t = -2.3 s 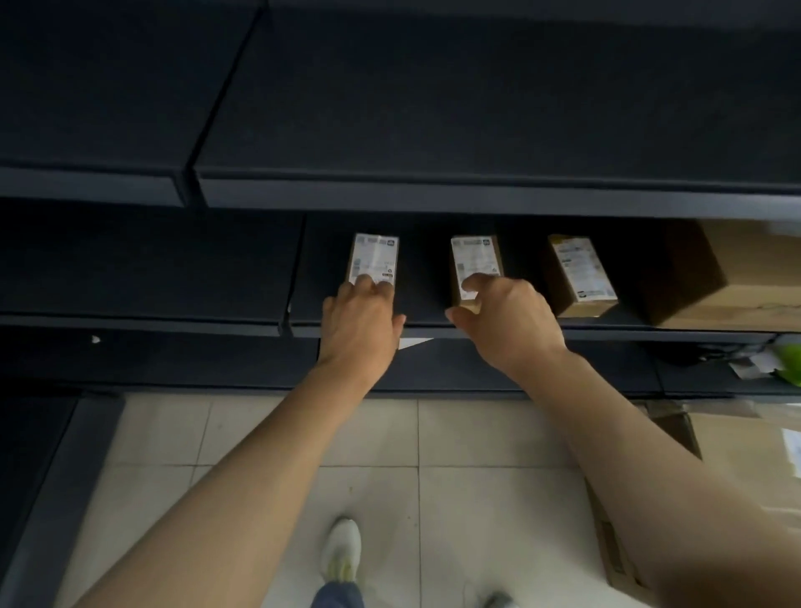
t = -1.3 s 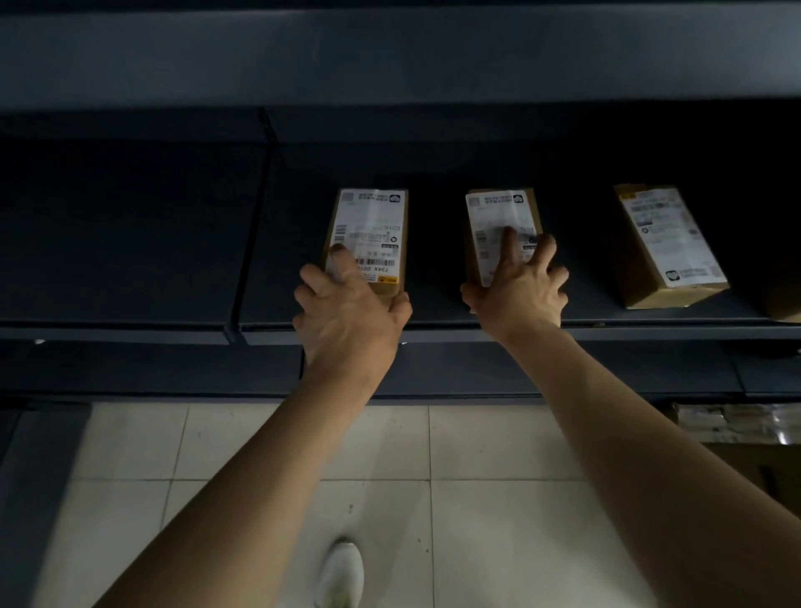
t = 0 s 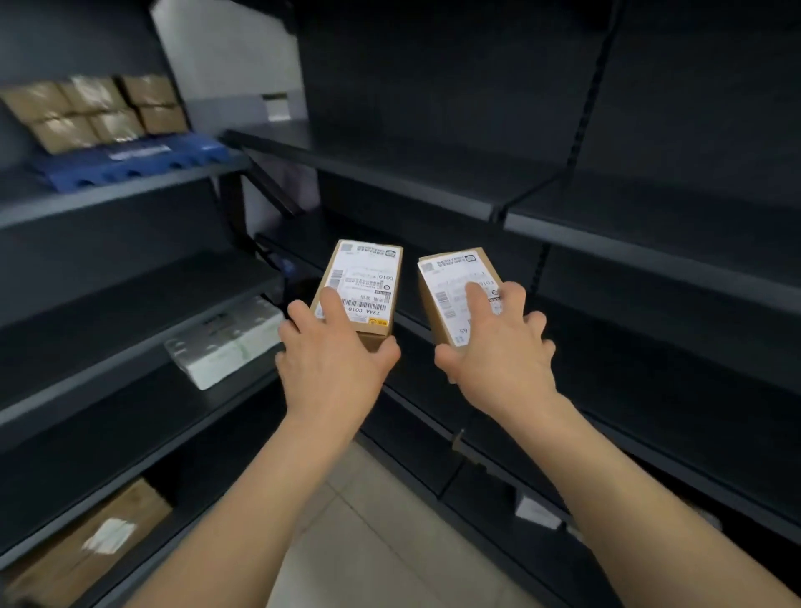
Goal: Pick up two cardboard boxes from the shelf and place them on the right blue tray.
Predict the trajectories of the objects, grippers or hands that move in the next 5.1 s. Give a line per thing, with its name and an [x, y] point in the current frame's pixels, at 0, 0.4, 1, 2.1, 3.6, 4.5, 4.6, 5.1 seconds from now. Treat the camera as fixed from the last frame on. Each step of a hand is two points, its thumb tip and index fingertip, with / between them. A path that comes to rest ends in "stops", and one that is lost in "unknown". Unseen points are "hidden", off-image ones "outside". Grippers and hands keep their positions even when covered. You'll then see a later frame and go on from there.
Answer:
small cardboard box with white label: [360, 290] [187, 162] [62, 99] outside [16, 49] [12, 51] [12, 51] [20, 50]
small cardboard box with white label: [461, 295] [294, 166] [168, 95] [70, 34] [62, 52] stops
left hand: [393, 334]/[330, 289] [228, 204]/[140, 158] [108, 130]/[20, 93] [27, 57]/outside [37, 64]/outside [37, 76]/outside [36, 76]/outside [22, 66]/outside
right hand: [441, 344]/[471, 278] [276, 217]/[304, 150] [154, 127]/[177, 80] [64, 56]/[79, 24] [49, 22]/[61, 35] [56, 22]/[70, 26] [53, 26]/[71, 25] [54, 35]/[74, 26]

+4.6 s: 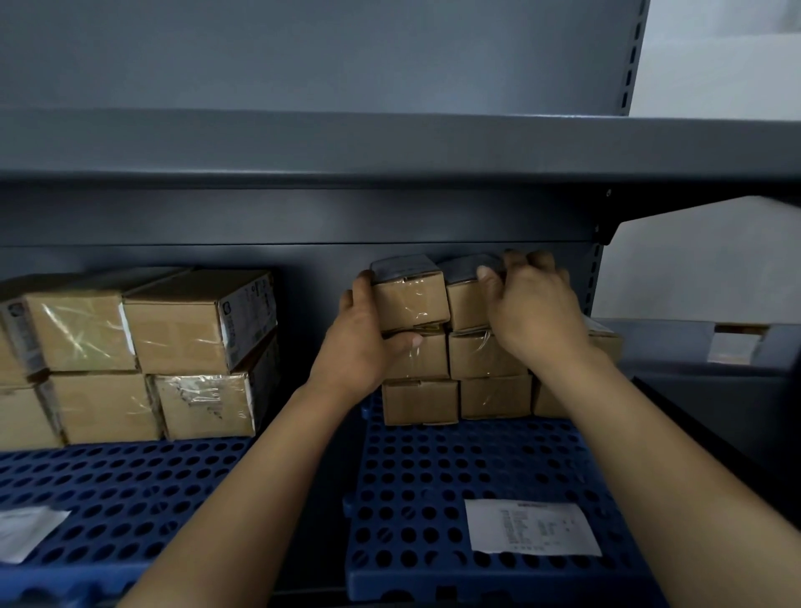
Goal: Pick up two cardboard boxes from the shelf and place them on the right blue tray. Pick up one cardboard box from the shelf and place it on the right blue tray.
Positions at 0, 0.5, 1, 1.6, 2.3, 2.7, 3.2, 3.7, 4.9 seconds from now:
small cardboard box with white label: [469, 293] [476, 290] [475, 292] [466, 293] [490, 304] stops
left hand: [421, 332]/[377, 263] [411, 316]/[387, 261] [413, 313]/[382, 264] [401, 316]/[363, 262] [439, 387]/[447, 349] outside unknown
right hand: [482, 266]/[504, 257] [477, 282]/[508, 261] [476, 279]/[501, 265] [460, 284]/[477, 273] [496, 407]/[505, 396] outside unknown

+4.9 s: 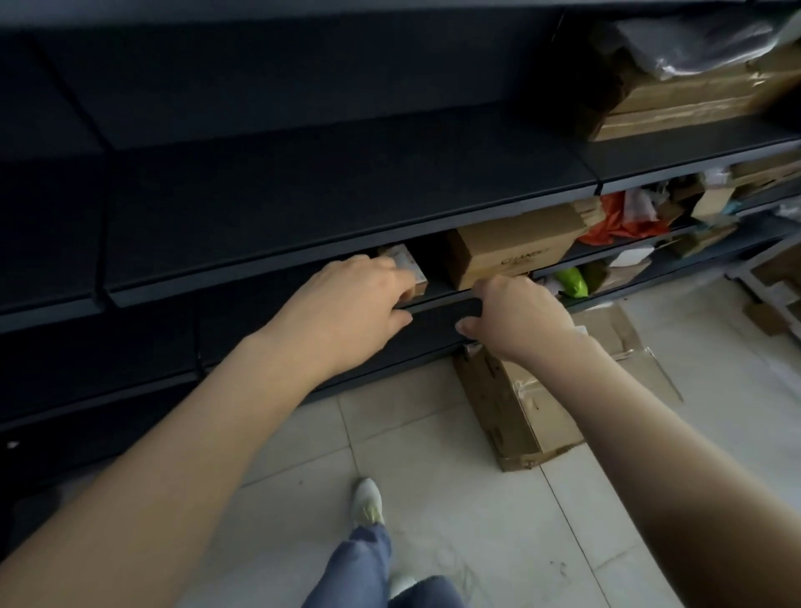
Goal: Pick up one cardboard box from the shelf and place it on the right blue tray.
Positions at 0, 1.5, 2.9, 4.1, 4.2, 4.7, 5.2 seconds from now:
left hand: [419, 307]/[413, 285] [392, 313]/[390, 309] unknown
right hand: [456, 318]/[476, 301] [393, 292]/[408, 260] unknown

